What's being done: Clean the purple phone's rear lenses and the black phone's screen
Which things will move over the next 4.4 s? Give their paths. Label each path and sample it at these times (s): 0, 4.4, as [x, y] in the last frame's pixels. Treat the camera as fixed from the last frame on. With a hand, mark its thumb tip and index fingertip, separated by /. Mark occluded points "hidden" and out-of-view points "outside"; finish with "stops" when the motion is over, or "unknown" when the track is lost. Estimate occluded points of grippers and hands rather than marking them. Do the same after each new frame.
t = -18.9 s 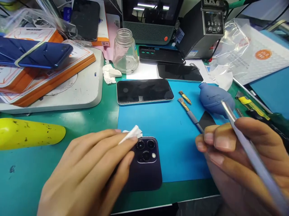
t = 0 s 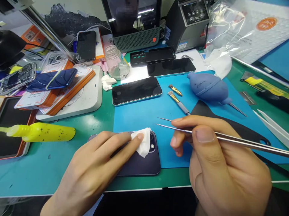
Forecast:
white cleaning wipe: [143, 142] [129, 136]
metal tweezers: [224, 138] [211, 130]
left hand: [121, 150]/[143, 137] [118, 150]/[130, 137]
right hand: [196, 125]/[174, 126] [212, 121]/[185, 131]

